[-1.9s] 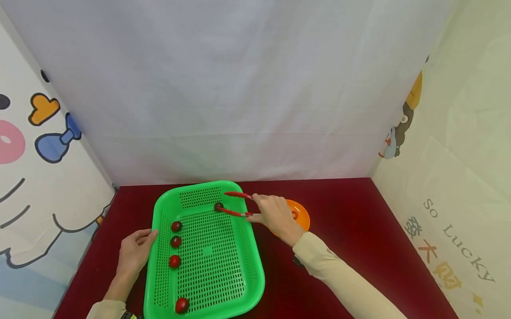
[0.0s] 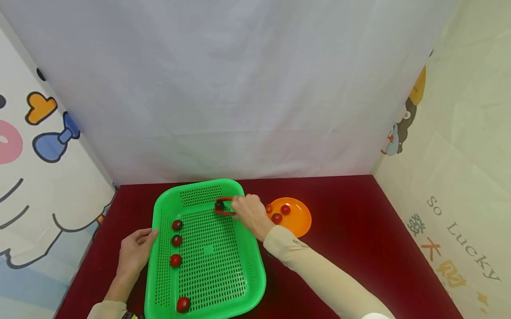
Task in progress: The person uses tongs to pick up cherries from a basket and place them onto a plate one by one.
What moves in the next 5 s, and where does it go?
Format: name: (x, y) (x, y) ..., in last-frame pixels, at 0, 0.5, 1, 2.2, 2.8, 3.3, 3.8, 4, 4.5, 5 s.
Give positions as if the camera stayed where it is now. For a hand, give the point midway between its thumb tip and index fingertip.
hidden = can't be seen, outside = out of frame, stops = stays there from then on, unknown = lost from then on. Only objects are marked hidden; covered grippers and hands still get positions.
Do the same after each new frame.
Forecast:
red tongs: (235, 206) (235, 205) (241, 206) (264, 208) (281, 210) (292, 212) (303, 215) (307, 217) (316, 222) (321, 226)
dark cherry: (220, 206) (216, 202) (217, 200) (234, 191) (253, 189) (264, 189) (275, 193) (279, 194) (289, 199) (296, 205)
right hand: (236, 212) (236, 209) (236, 205) (258, 208) (274, 209) (284, 210) (293, 214) (296, 216) (304, 220) (311, 226)

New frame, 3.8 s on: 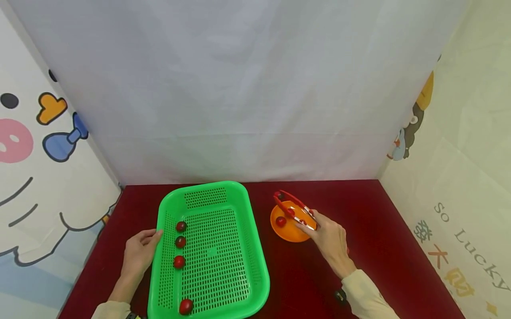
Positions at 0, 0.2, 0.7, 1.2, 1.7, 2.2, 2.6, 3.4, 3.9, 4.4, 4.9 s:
red tongs: (307, 219) (311, 221) (320, 226) (325, 230) (327, 231) (327, 231) (327, 230) (323, 225) (316, 218) (303, 215) (291, 216)
dark cherry: (279, 196) (283, 197) (293, 202) (300, 208) stops
right hand: (297, 218) (300, 219) (309, 223) (315, 230) (316, 231) (316, 231) (316, 231) (313, 223) (306, 216) (296, 212) (282, 216)

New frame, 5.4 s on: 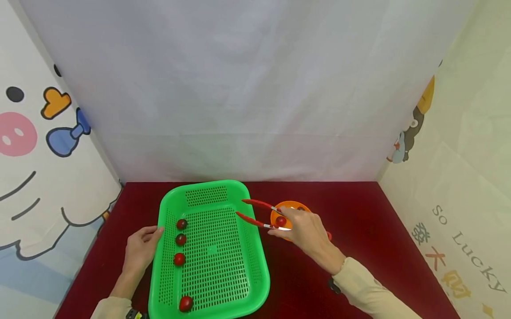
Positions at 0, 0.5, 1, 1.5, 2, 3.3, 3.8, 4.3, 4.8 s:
red tongs: (276, 220) (262, 228) (249, 239) (237, 252) (230, 266) (222, 287) (223, 286) (229, 277) (236, 268)
deep red cherry: (186, 304) (186, 304) (186, 304) (186, 304) (186, 304) (184, 305) (183, 301) (188, 289) (195, 276)
right hand: (271, 222) (256, 228) (246, 239) (237, 252) (228, 264) (221, 285) (222, 283) (228, 276) (234, 268)

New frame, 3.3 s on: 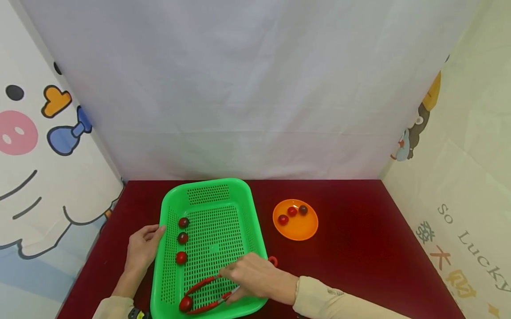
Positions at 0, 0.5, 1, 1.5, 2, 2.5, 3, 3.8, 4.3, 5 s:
red tongs: (224, 286) (226, 285) (231, 276) (238, 267) (251, 259) (265, 250) (277, 244) (303, 238) (314, 237) (322, 241)
deep red cherry: (186, 304) (186, 300) (190, 288) (197, 275) (208, 259) (221, 244) (234, 230) (261, 215) (274, 213) (286, 219)
right hand: (223, 284) (224, 282) (230, 275) (236, 267) (247, 257) (260, 249) (271, 244) (294, 236) (304, 235) (313, 239)

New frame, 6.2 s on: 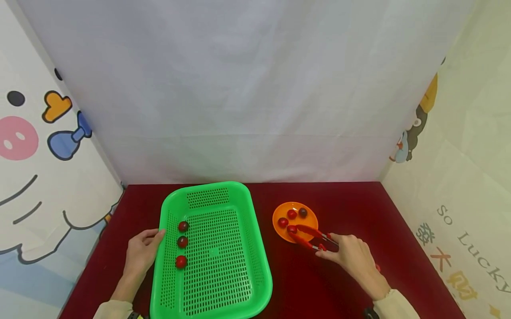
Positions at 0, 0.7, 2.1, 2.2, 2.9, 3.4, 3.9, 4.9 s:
red tongs: (325, 245) (325, 243) (311, 226) (308, 225) (290, 220) (276, 222) (262, 225) (237, 235)
right hand: (316, 241) (316, 240) (302, 220) (300, 220) (284, 222) (273, 226) (259, 227) (234, 235)

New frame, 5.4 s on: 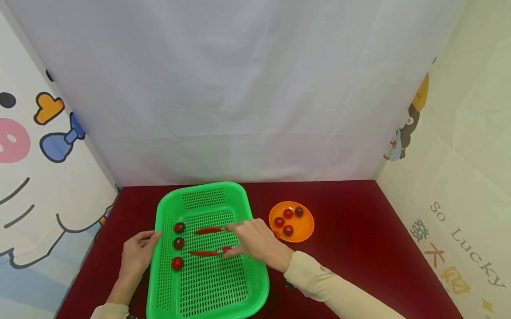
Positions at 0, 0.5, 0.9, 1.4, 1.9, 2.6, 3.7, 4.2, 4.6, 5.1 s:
red tongs: (226, 239) (217, 247) (212, 250) (210, 252) (210, 253) (221, 245) (242, 235) (253, 232) (262, 230) (272, 230)
bright red cherry: (177, 263) (177, 263) (177, 263) (177, 263) (177, 263) (185, 252) (204, 233) (213, 226) (219, 218) (230, 213)
right hand: (225, 242) (219, 248) (212, 251) (211, 254) (213, 254) (220, 246) (240, 236) (250, 234) (257, 230) (266, 229)

